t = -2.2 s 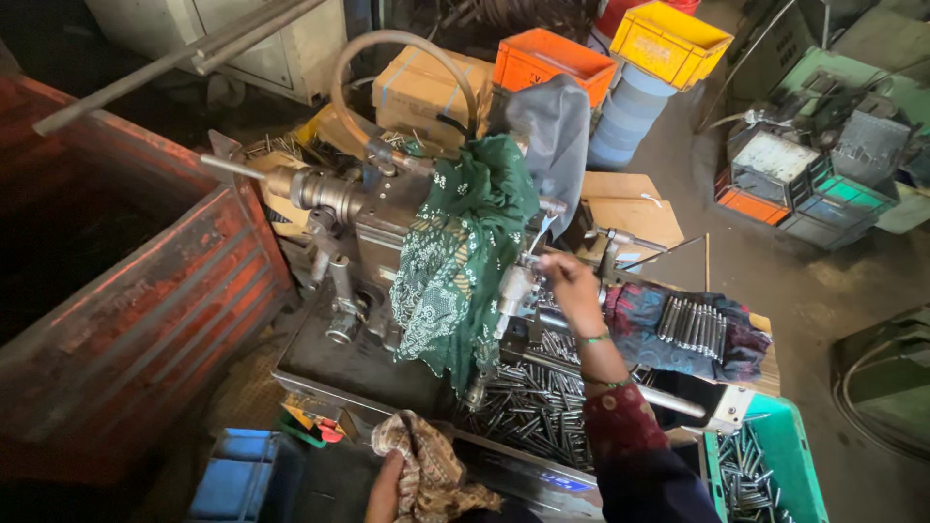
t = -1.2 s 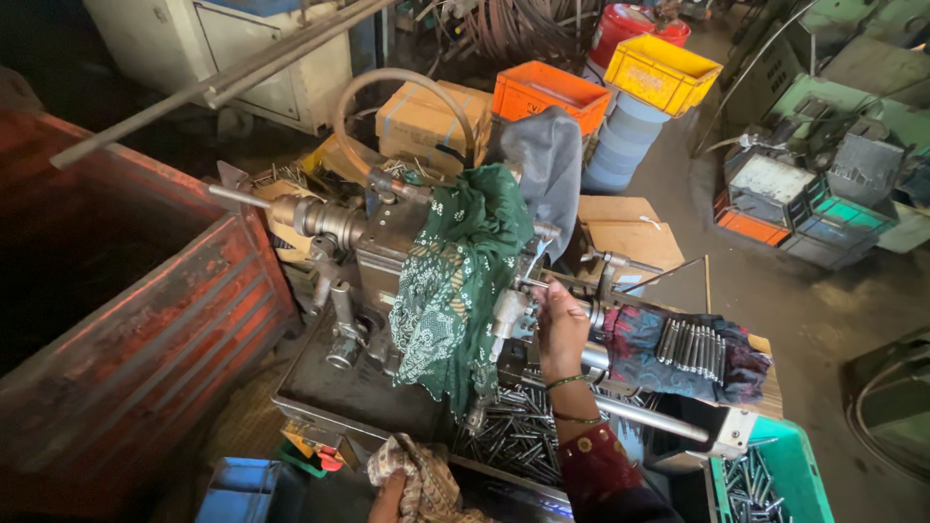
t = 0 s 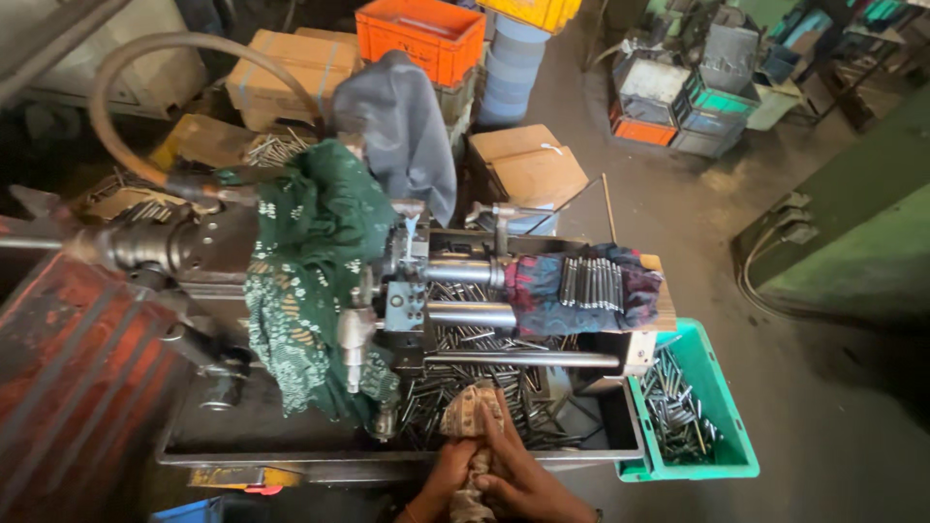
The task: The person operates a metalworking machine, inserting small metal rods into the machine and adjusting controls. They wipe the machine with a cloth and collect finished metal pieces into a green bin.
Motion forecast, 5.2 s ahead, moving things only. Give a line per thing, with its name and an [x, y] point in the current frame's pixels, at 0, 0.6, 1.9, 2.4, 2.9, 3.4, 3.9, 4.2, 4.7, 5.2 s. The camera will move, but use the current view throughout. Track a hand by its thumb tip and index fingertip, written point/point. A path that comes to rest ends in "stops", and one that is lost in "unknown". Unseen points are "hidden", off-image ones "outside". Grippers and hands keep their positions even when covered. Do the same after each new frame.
beige patterned rag: [474, 433] [477, 459] [501, 474] [514, 474] [516, 475] [504, 476] [478, 472] [474, 474] [475, 476] [476, 460]
handful of steel pins: hidden hidden [524, 476] hidden hidden hidden hidden hidden hidden [478, 472]
small bunch of steel pins: hidden hidden hidden hidden [534, 423] [523, 417] [569, 290] [566, 285] [575, 284] hidden
left hand: [481, 437]/[494, 429] [456, 428]/[485, 427] [480, 447]/[509, 442] [519, 465]/[523, 451] [511, 457]/[519, 451] [501, 459]/[502, 437] [465, 452]/[473, 448] [457, 452]/[463, 443] [449, 448]/[463, 438] [432, 448]/[465, 437]
right hand: [481, 479]/[485, 406] [513, 490]/[492, 465] [529, 450]/[528, 434] [531, 431]/[530, 426] [546, 408]/[537, 406] [536, 399]/[528, 389] [581, 268]/[578, 263] [579, 275]/[565, 262] [585, 267]/[581, 251] [556, 347]/[544, 334]

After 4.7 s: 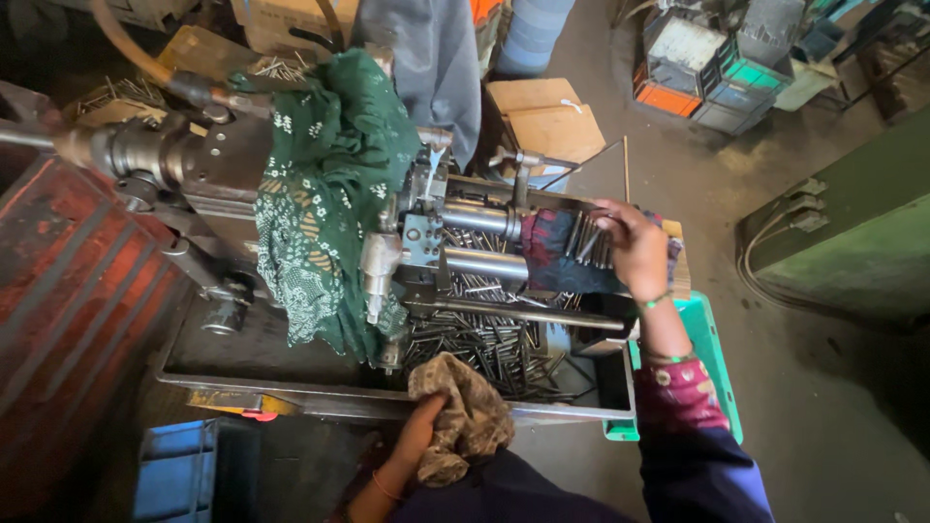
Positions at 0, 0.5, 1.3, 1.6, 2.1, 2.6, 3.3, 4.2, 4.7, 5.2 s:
beige patterned rag: [462, 417] [465, 402] [485, 406] [503, 407] [547, 419] [585, 421] [566, 410] [529, 398] [484, 405] [382, 429]
handful of steel pins: hidden [467, 414] [501, 422] [517, 423] [577, 427] hidden hidden hidden hidden hidden
few steel pins: hidden hidden hidden hidden hidden hidden [613, 395] [556, 359] [608, 270] [571, 234]
left hand: [439, 389]/[453, 381] [424, 387]/[456, 380] [457, 396]/[483, 389] [475, 397]/[504, 392] [525, 413]/[547, 404] [573, 421]/[572, 413] [574, 404]/[564, 365] [534, 393]/[532, 364] [475, 395]/[475, 386] [335, 418]/[358, 394]
right hand: [601, 222]/[599, 204] [562, 300]/[553, 285] [541, 419]/[541, 380] [558, 421]/[557, 389] [601, 433]/[591, 410] [618, 437]/[613, 420] [616, 377]/[612, 375] [557, 368]/[551, 359] [623, 252]/[623, 245] [577, 220]/[586, 213]

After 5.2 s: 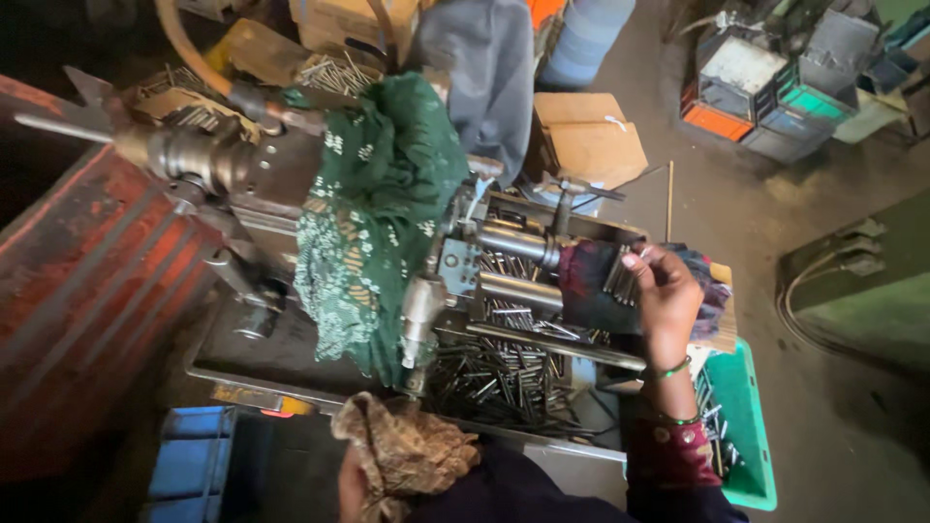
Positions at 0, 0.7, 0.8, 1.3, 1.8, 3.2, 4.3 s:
beige patterned rag: [405, 450] [369, 416] [369, 416] [378, 418] [374, 416] [381, 399] [460, 420]
single steel pin: hidden [501, 242] [494, 241] [472, 228] [474, 226] [473, 223] hidden
left hand: [360, 434]/[384, 411] [324, 378]/[344, 374] [329, 369]/[350, 374] [339, 368]/[353, 363] [340, 361]/[349, 346] [343, 350]/[360, 340] [425, 389]/[436, 375]
right hand: [630, 257]/[640, 250] [519, 249]/[513, 245] [509, 250]/[506, 245] [481, 225]/[485, 233] [486, 225]/[491, 230] [502, 234]/[479, 212] [536, 416]/[537, 361]

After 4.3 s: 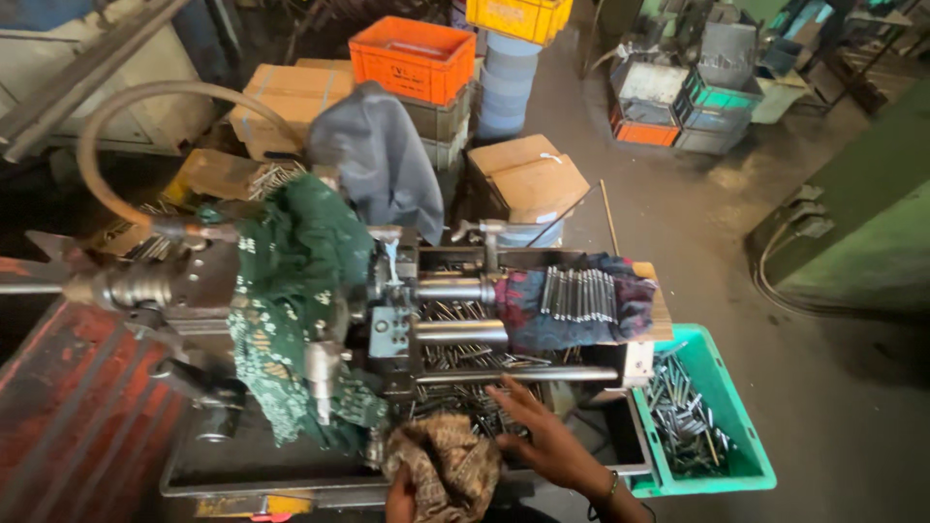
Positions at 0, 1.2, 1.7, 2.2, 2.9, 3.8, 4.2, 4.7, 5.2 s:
beige patterned rag: [445, 465] [527, 480] [524, 464] [533, 458] [535, 455] [548, 453] [542, 456] [530, 459] [511, 452]
handful of steel pins: hidden [531, 486] [524, 478] [543, 476] [552, 476] [537, 468] [528, 469] [521, 475] [514, 468]
single steel pin: hidden hidden hidden hidden hidden [581, 458] [625, 276] [615, 303] [615, 303]
left hand: [404, 441]/[415, 425] [465, 470]/[502, 445] [494, 463]/[523, 453] [503, 454]/[538, 449] [513, 454]/[543, 450] [506, 447]/[535, 439] [499, 450]/[526, 442] [491, 455]/[520, 443] [487, 454]/[514, 445]
right hand: [499, 442]/[490, 388] [561, 444]/[556, 440] [572, 443]/[553, 426] [570, 461]/[548, 438] [558, 476]/[550, 450] [588, 439]/[581, 428] [634, 288]/[638, 282] [561, 380]/[558, 374] [520, 478]/[514, 446]

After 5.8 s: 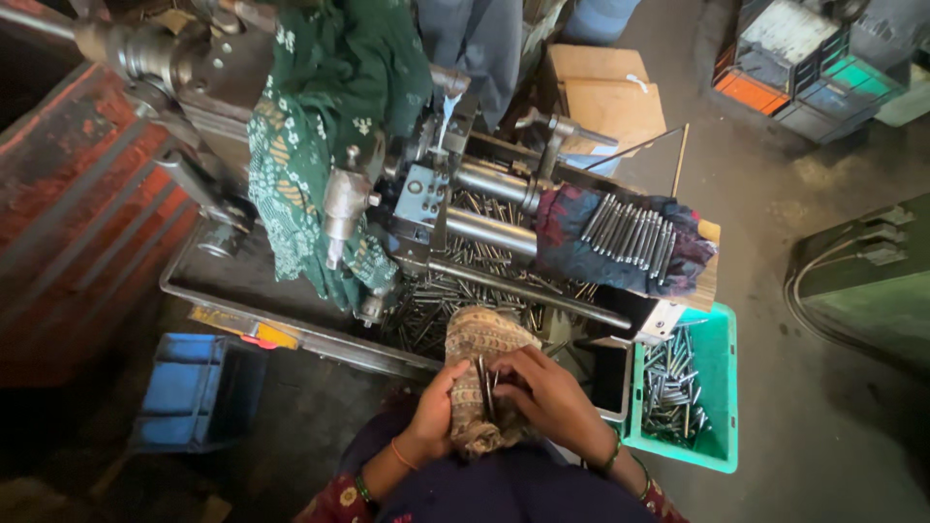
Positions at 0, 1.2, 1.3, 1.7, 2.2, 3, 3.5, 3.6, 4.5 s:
beige patterned rag: [485, 375] [444, 362] [437, 358] [416, 343] [444, 327] [475, 314] [487, 317] [489, 322] [487, 327]
single steel pin: hidden hidden hidden hidden [492, 301] [476, 184] [472, 156] [468, 155] [459, 155]
left hand: [461, 364]/[490, 367] [437, 353]/[450, 339] [434, 350]/[449, 337] [421, 367]/[438, 343] [425, 371]/[430, 352] [442, 342]/[452, 341] [456, 339]/[466, 337] [461, 337]/[471, 334] [463, 335]/[479, 325]
right hand: [499, 391]/[499, 370] [477, 349]/[476, 346] [453, 370]/[462, 356] [469, 340]/[468, 338] [500, 316]/[491, 307] [488, 197]/[487, 182] [478, 167]/[482, 169] [477, 164]/[480, 165] [467, 155]/[470, 155]

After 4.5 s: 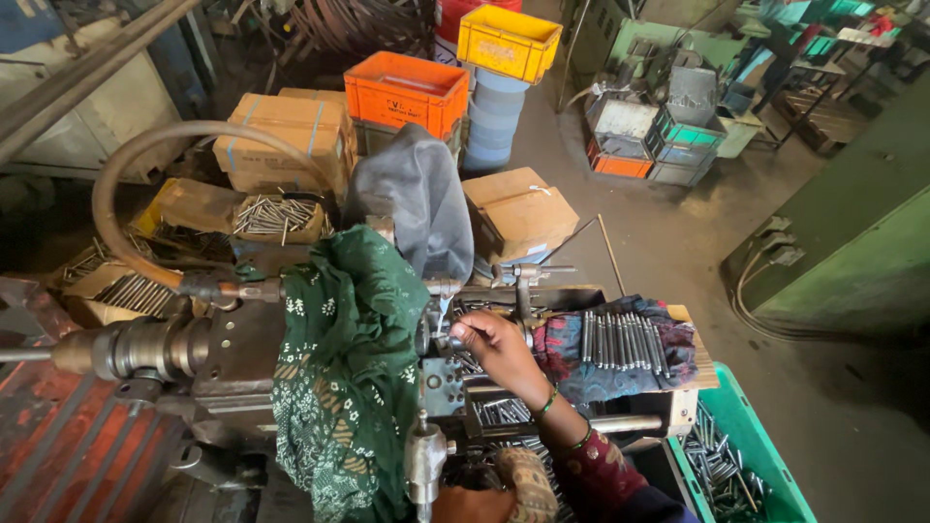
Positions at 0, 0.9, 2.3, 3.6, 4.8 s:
beige patterned rag: [527, 484] [525, 511] outside outside outside
left hand: [508, 505]/[518, 485] outside outside stops
right hand: [456, 332]/[457, 330] [468, 332]/[460, 337] [447, 338]/[451, 345] [491, 336]/[476, 326] [476, 380]/[451, 340]

